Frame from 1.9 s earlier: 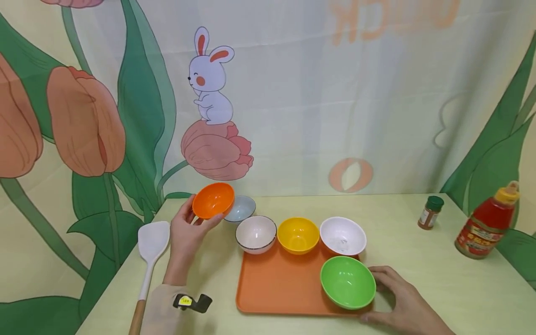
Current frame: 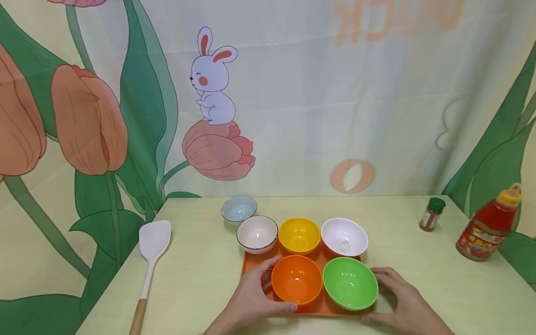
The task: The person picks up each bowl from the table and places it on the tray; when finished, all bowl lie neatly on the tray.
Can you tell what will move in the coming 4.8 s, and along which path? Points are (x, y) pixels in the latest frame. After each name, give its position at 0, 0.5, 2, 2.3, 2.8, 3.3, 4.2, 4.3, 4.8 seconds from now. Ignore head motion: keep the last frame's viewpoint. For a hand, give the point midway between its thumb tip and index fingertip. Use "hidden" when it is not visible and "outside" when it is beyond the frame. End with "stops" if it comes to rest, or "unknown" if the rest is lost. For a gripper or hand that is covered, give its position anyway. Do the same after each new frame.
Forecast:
light blue ceramic bowl: (239, 210) (239, 210) (239, 210) (239, 210) (240, 210) (239, 210) (228, 209) stops
left hand: (289, 267) (286, 261) (227, 197) (228, 200) (234, 206) (236, 206) (227, 206) stops

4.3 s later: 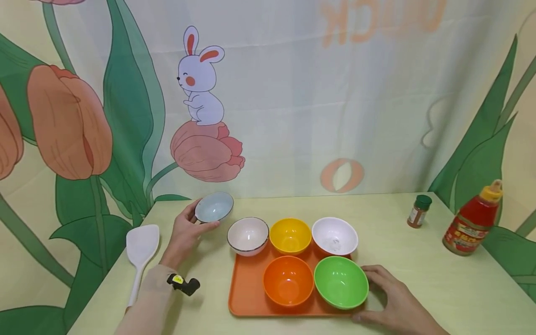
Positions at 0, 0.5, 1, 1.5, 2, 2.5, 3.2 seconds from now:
light blue ceramic bowl: (214, 209) (215, 210) (224, 234) (234, 266) (239, 278) (243, 283) (243, 282)
left hand: (216, 207) (215, 207) (223, 231) (234, 259) (238, 269) stops

